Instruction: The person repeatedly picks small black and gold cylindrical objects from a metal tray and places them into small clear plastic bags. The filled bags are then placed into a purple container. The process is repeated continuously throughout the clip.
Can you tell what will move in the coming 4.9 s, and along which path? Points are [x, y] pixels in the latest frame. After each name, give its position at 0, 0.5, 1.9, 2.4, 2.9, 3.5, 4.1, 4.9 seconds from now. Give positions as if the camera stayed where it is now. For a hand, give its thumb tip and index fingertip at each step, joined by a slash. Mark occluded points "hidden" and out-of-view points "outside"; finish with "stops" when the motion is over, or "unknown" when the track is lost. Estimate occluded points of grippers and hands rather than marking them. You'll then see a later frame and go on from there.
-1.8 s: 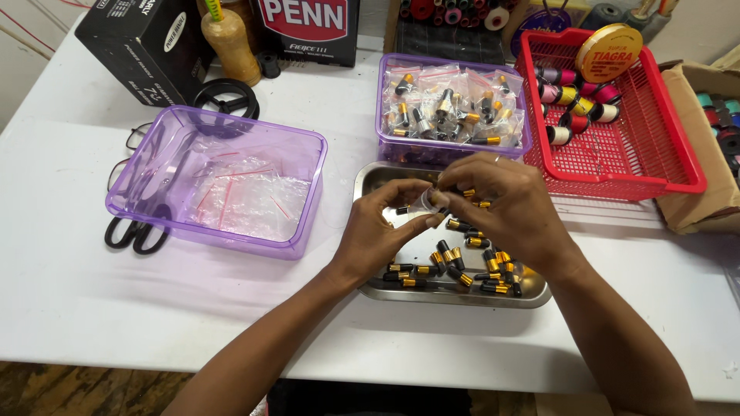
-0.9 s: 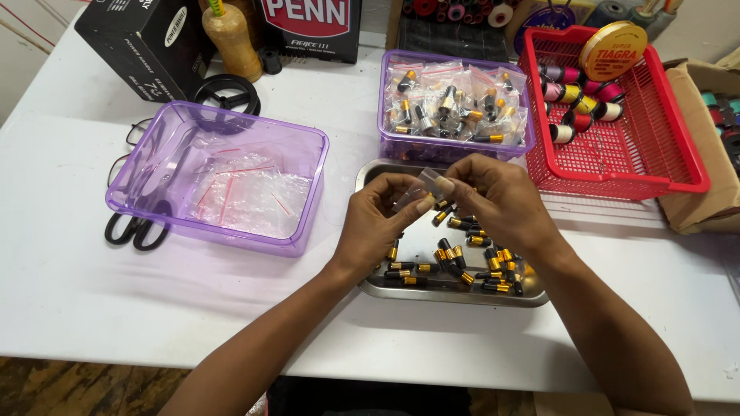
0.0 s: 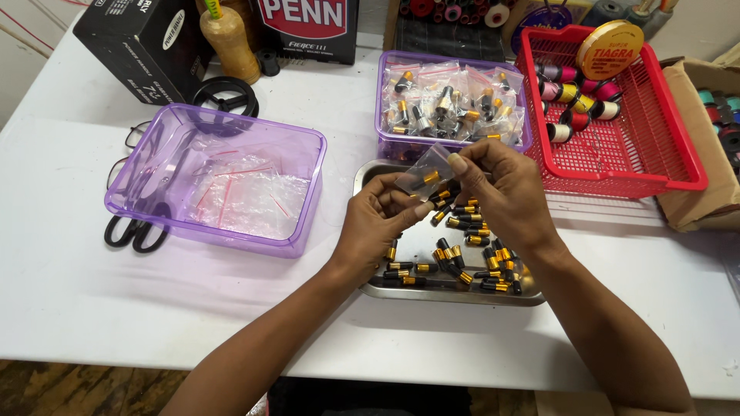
small clear zip bag: [424, 172] [429, 171] [416, 193] [415, 201] [412, 205] [416, 200] [420, 108] hidden
black and gold cylinder: [427, 179] [426, 177] [414, 203] [408, 211] [409, 214] [412, 210] hidden hidden
left hand: [430, 209]/[413, 181] [436, 210]/[423, 190] [416, 185]/[414, 186] [412, 186]/[412, 190] [408, 186]/[411, 195] [410, 179]/[409, 188] [307, 185]/[308, 171] [203, 225]/[191, 206]
right hand: [454, 161]/[453, 166] [460, 156]/[459, 165] [430, 182]/[430, 190] [426, 183]/[427, 193] [417, 194]/[416, 199] [425, 189]/[418, 178] [403, 95]/[410, 85] [446, 162]/[447, 147]

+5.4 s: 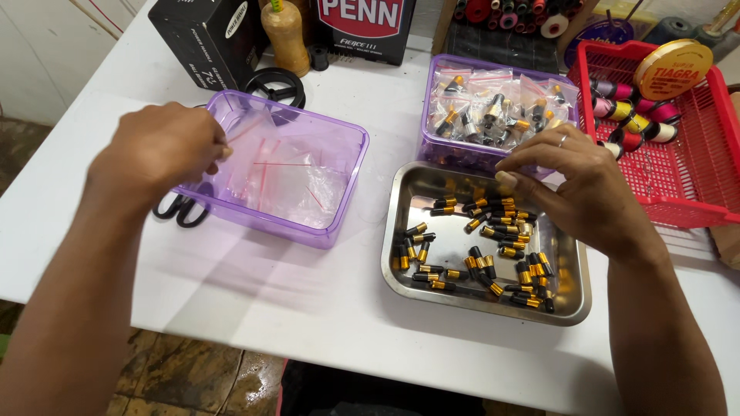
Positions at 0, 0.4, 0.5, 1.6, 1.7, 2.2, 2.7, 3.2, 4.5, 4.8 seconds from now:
small clear zip bag: [246, 136] [236, 103] [247, 88] [489, 237] [481, 226] [474, 212] [459, 213] [462, 196] [450, 188] [449, 188]
left hand: [215, 158]/[211, 177] [203, 118]/[191, 149] [215, 111]/[205, 149] [460, 217]/[431, 220] [477, 215]/[472, 199] [466, 186]/[465, 185] [454, 190]/[439, 184] [463, 202]/[464, 175] [451, 180]/[449, 140] [453, 188]/[450, 153]
right hand: [502, 184]/[502, 170] [498, 198]/[493, 185] [496, 203]/[490, 191] [490, 231]/[492, 201] [503, 214]/[514, 190] [488, 195]/[495, 183] [474, 223]/[470, 196] [471, 214]/[476, 209] [521, 203]/[507, 191] [557, 205]/[532, 202]

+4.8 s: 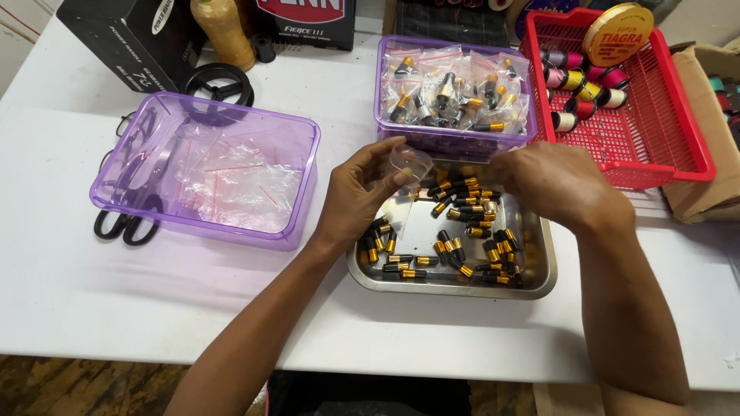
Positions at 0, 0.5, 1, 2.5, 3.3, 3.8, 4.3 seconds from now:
small clear zip bag: [406, 176] [411, 179] [416, 187] [426, 183] [422, 201] stops
black and gold cylinder: hidden hidden [481, 169] hidden [409, 230] [403, 227] [402, 227]
left hand: [409, 176]/[404, 140] [418, 182]/[410, 142] [426, 200]/[421, 152] [440, 223]/[437, 182] [434, 194]/[438, 183] [408, 176]/[412, 182] [413, 178]/[415, 183]
right hand: [516, 181]/[492, 180] [489, 235]/[490, 232] [481, 182]/[479, 164] [456, 184]/[462, 186] [453, 178]/[451, 180] [444, 185]/[443, 186] [429, 185]/[430, 187]

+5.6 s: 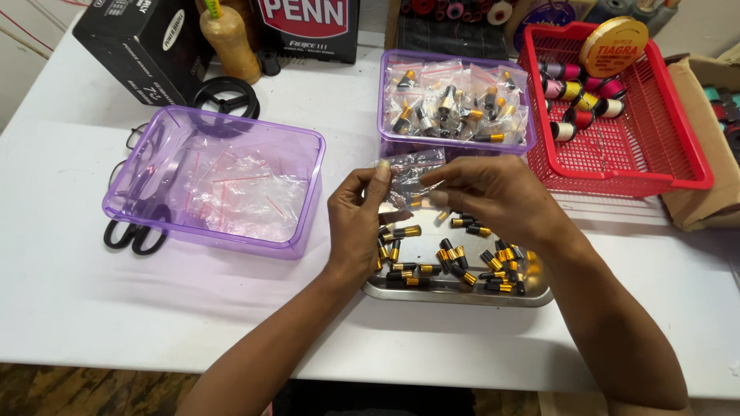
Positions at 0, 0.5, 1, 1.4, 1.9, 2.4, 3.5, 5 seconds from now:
small clear zip bag: [414, 187] [449, 63] [452, 78] stops
black and gold cylinder: [406, 231] [439, 96] [436, 97] stops
small clear zip bag: hidden hidden hidden hidden hidden [192, 174] [204, 105] [215, 170]
left hand: [386, 165]/[393, 177] [391, 175]/[394, 165] [401, 183]/[408, 172] [239, 169]/[243, 144] [201, 217]/[175, 213] [162, 174]/[175, 163] [191, 132]/[182, 153] [214, 149]/[181, 149]
right hand: [435, 198]/[420, 179] [457, 61]/[461, 45] [422, 95]/[427, 91] [477, 100]/[476, 81] [483, 200]/[471, 172] [490, 207]/[469, 183] [484, 227]/[458, 199] [480, 234]/[453, 203]

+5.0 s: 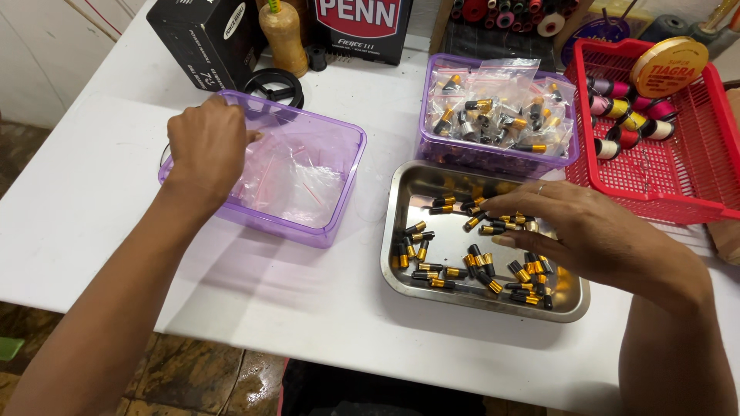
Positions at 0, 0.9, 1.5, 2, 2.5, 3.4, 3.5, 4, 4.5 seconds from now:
small clear zip bag: [257, 156] [486, 236] [469, 193] [462, 200] [468, 205] [466, 208] [467, 207] [472, 220] [467, 213]
black and gold cylinder: hidden hidden hidden hidden hidden hidden hidden [533, 197] [481, 227]
left hand: [258, 136]/[228, 133] [481, 210]/[480, 199] [454, 172]/[457, 171] [457, 185]/[458, 184] [475, 211]/[482, 196] [473, 237]/[476, 175] [474, 237]/[477, 176] [474, 250]/[487, 188] [478, 243]/[480, 175]
right hand: [513, 241]/[488, 207] [482, 224]/[496, 197] [491, 187]/[498, 179] [473, 214]/[477, 204] [473, 218]/[458, 205] [522, 270]/[519, 254] [526, 272]/[512, 246] [527, 212]/[537, 191] [487, 232]/[488, 225]

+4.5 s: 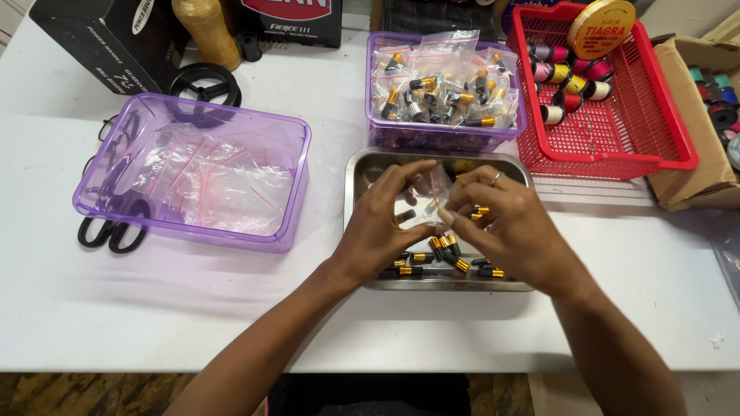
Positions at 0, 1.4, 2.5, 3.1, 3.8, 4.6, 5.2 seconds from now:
small clear zip bag: [425, 199] [421, 188] [422, 201] [423, 207] [429, 204] [426, 161] [471, 61]
black and gold cylinder: [442, 211] [426, 221] [425, 210] [428, 226] [429, 230] [439, 201] [484, 90]
left hand: [440, 228]/[434, 158] [436, 209]/[429, 187] [418, 181]/[418, 182] [413, 179]/[412, 185] [417, 178]/[417, 181] [391, 162]/[397, 148] [403, 176]/[410, 170]
right hand: [448, 216]/[448, 208] [445, 180]/[444, 174] [422, 192]/[423, 191] [422, 193]/[419, 193] [431, 183]/[426, 168] [455, 161]/[458, 111] [495, 52]/[494, 41]

